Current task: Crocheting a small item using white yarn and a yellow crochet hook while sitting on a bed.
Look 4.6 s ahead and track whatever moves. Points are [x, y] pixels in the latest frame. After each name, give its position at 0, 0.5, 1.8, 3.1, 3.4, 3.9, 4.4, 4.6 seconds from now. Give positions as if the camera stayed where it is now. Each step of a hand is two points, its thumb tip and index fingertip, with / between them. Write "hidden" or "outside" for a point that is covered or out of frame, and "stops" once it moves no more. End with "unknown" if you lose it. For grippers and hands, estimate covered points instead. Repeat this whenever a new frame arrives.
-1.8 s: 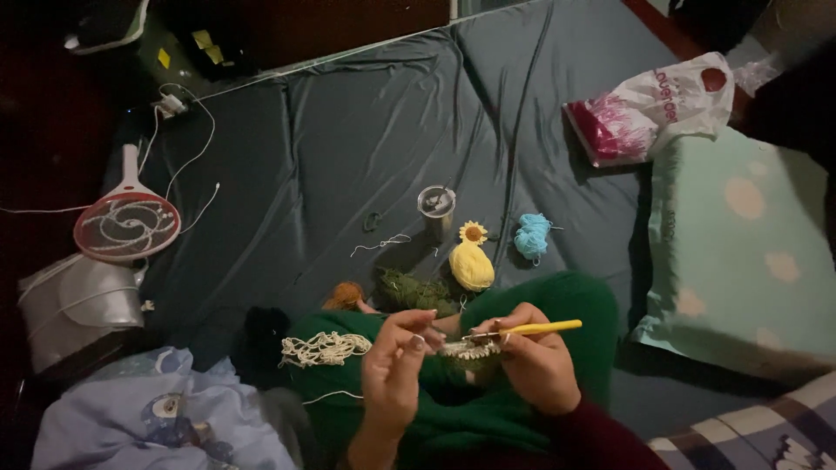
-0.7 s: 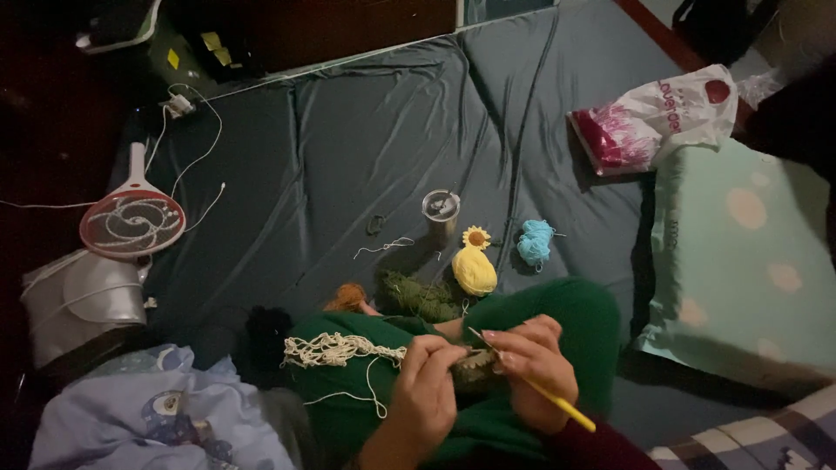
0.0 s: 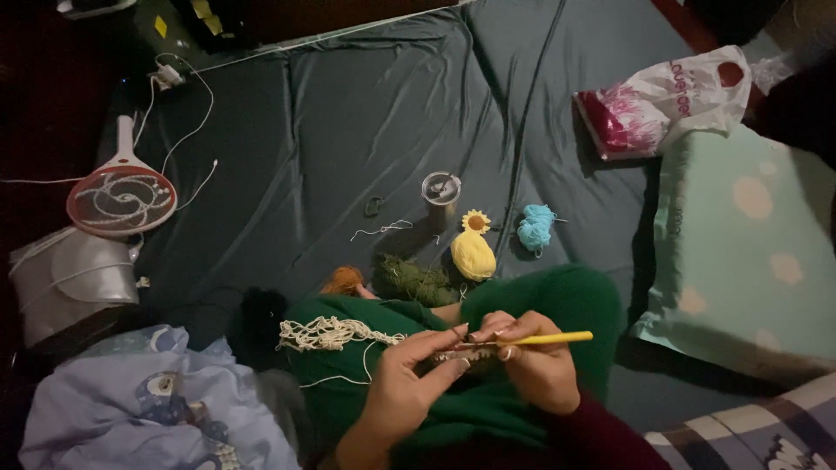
yellow crochet hook: [533, 339] [537, 339] [530, 399] [549, 364] [554, 366] [544, 386] [545, 362] [544, 364]
left hand: [464, 365]/[467, 328] [453, 368]/[469, 348] [474, 338]/[474, 310] [482, 353]/[484, 319] [482, 350]/[474, 304] [487, 352]/[474, 309] [474, 351]/[465, 307] [473, 355]/[468, 310]
right hand: [503, 349]/[503, 342] [505, 357]/[504, 357] [494, 364]/[491, 354] [515, 356]/[507, 358] [519, 362]/[506, 351] [502, 369]/[499, 352] [512, 364]/[507, 351] [513, 365]/[508, 355]

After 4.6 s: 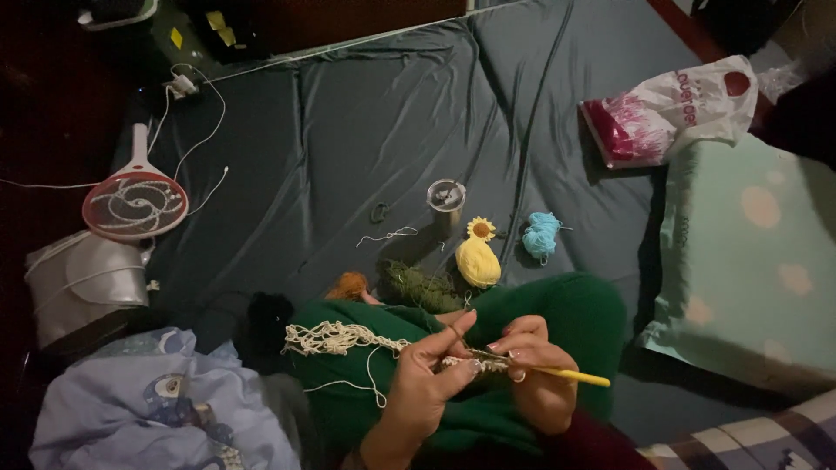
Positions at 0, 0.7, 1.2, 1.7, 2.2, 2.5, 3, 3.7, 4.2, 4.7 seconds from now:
yellow crochet hook: [546, 369] [549, 358] [551, 365] [551, 356] [552, 356] [550, 359] [545, 353] [535, 335] [529, 378] [550, 364]
small green and white crochet piece: [479, 368] [474, 381] [481, 376] [476, 382] [473, 377] [474, 394] [468, 404] [487, 364] [471, 358] [486, 360]
left hand: [476, 361]/[472, 316] [464, 364]/[473, 320] [472, 368]/[475, 319] [467, 367]/[482, 333] [493, 377]/[492, 326] [483, 387]/[494, 336] [477, 390]/[502, 341] [474, 358]/[477, 311] [469, 352]/[458, 296] [493, 365]/[465, 310]
right hand: [515, 371]/[511, 361] [521, 363]/[517, 359] [522, 369]/[517, 362] [525, 363]/[522, 358] [523, 362]/[518, 355] [522, 370]/[516, 363] [521, 363]/[520, 363] [511, 338]/[511, 334] [487, 366]/[485, 354] [532, 374]/[521, 353]

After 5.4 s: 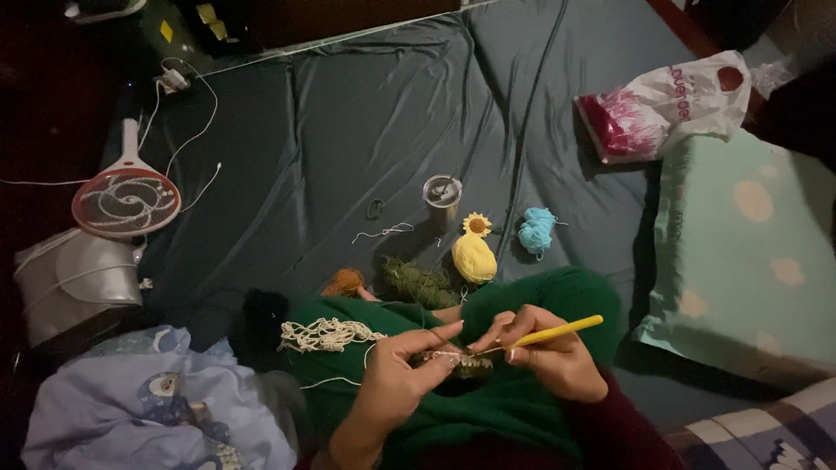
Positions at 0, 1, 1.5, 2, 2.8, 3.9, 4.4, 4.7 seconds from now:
yellow crochet hook: [541, 336] [549, 371] [531, 390] [551, 372] [537, 334] [538, 409] [551, 360] [550, 355]
small green and white crochet piece: [462, 364] [459, 359] [470, 347] [469, 363] [471, 361] [479, 360] [476, 364] [470, 372]
left hand: [456, 359]/[459, 325] [452, 360]/[462, 351] [458, 351]/[457, 314] [456, 362]/[460, 317] [453, 360]/[467, 317] [493, 361]/[477, 311] [469, 362]/[476, 319] [465, 367]/[478, 328]
right hand: [508, 352]/[508, 352] [497, 366]/[491, 363] [490, 356]/[480, 338] [512, 364]/[507, 363] [514, 342]/[511, 339] [502, 377]/[502, 370] [527, 357]/[517, 352] [533, 356]/[516, 355]

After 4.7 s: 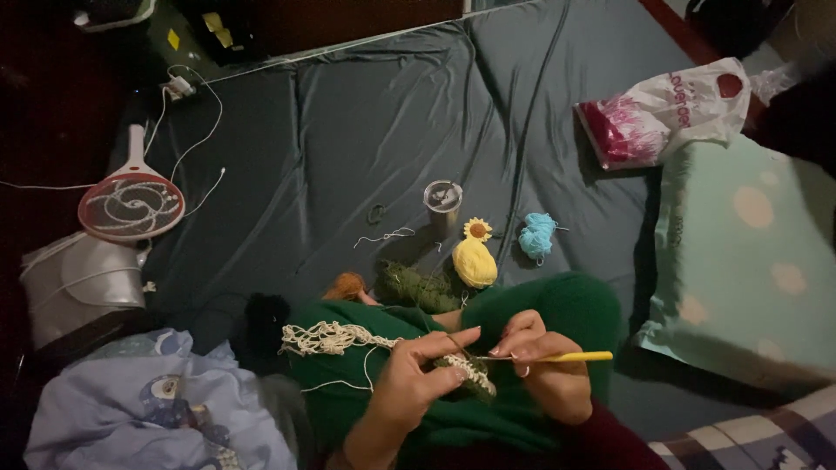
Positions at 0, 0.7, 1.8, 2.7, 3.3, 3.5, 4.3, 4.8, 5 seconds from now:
yellow crochet hook: [549, 358] [540, 345] [537, 337] [549, 341] [564, 338] [515, 282] [502, 293] [495, 288] [489, 287]
small green and white crochet piece: [470, 375] [470, 359] [465, 379] [477, 359] [486, 344] [449, 330] [443, 328] [442, 317] [437, 310]
left hand: [465, 369]/[478, 331] [489, 369]/[481, 323] [483, 382]/[490, 338] [480, 364]/[486, 320] [477, 352]/[494, 323] [420, 340]/[430, 281] [444, 333]/[428, 273] [426, 320]/[420, 257] [430, 314]/[424, 252]
right hand: [532, 359]/[515, 358] [515, 352]/[512, 345] [519, 348]/[518, 346] [514, 348]/[513, 343] [520, 340]/[511, 336] [495, 300]/[496, 298] [473, 310]/[470, 304] [469, 305]/[466, 294] [466, 301]/[465, 288]

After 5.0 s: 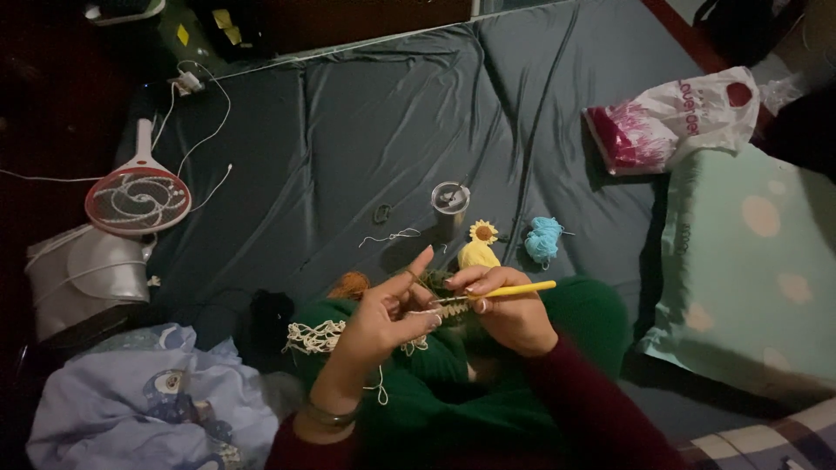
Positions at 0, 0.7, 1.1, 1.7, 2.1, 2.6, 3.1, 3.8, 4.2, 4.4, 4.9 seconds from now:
yellow crochet hook: [499, 292] [508, 299] [508, 297] [510, 293] [518, 287] [540, 306] [550, 356] [558, 376] [558, 327] [542, 318] [556, 363]
small green and white crochet piece: [447, 315] [445, 314] [445, 313] [451, 316] [456, 321] [460, 328] [454, 328] [483, 349] [471, 343] stops
left hand: [439, 318]/[434, 256] [444, 321]/[437, 247] [443, 321]/[434, 313] [456, 321]/[447, 252] [453, 325]/[453, 325] [450, 329]/[447, 333] [454, 328]/[441, 269] [482, 343]/[479, 287] [461, 347]/[459, 347] [474, 350]/[469, 281] [491, 351]/[488, 293]
right hand: [475, 306]/[475, 293] [484, 314]/[480, 298] [483, 308]/[482, 297] [493, 303]/[493, 297] [497, 301]/[494, 298] [503, 322]/[500, 318] [503, 338]/[490, 335] [528, 361]/[502, 351] [528, 337]/[525, 335] [516, 326]/[515, 322] [532, 351]/[506, 342]

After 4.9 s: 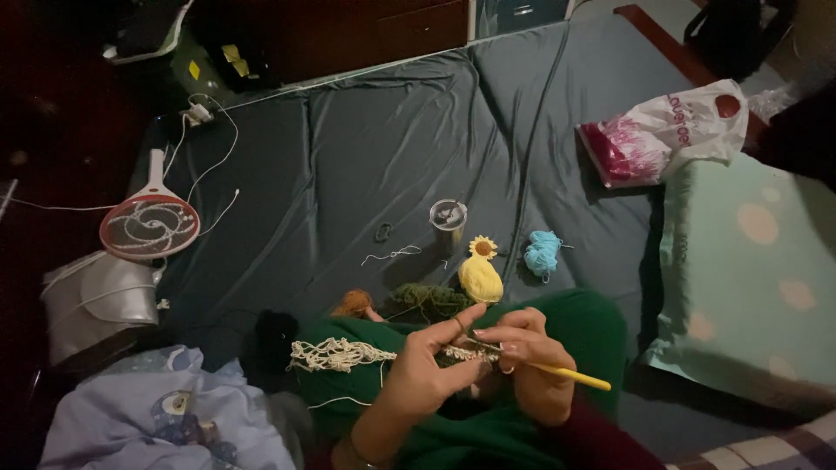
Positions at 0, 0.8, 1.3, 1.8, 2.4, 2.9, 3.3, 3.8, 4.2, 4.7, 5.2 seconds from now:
yellow crochet hook: [549, 368] [553, 355] [546, 341] [554, 346] [540, 334] [536, 336] [542, 344] [560, 349] [530, 322] [554, 342] [534, 394]
small green and white crochet piece: [470, 355] [481, 363] [476, 379] [476, 371] [466, 383] [486, 356] [474, 359] [494, 355] [471, 354] [469, 362] [472, 341]
left hand: [487, 360]/[484, 304] [467, 359]/[471, 311] [457, 361]/[477, 326] [480, 370]/[484, 320] [470, 375]/[497, 329] [476, 344]/[483, 303] [473, 367]/[474, 303] [492, 352]/[487, 310] [469, 358]/[476, 347] [463, 362]/[466, 319] [465, 351]/[461, 310]
right hand: [525, 357]/[500, 349] [525, 357]/[517, 350] [523, 348]/[516, 345] [524, 354]/[520, 345] [524, 340]/[517, 340] [513, 337]/[509, 336] [509, 347]/[498, 346] [524, 350]/[522, 333] [510, 333]/[505, 330] [513, 354]/[508, 353] [491, 361]/[490, 350]

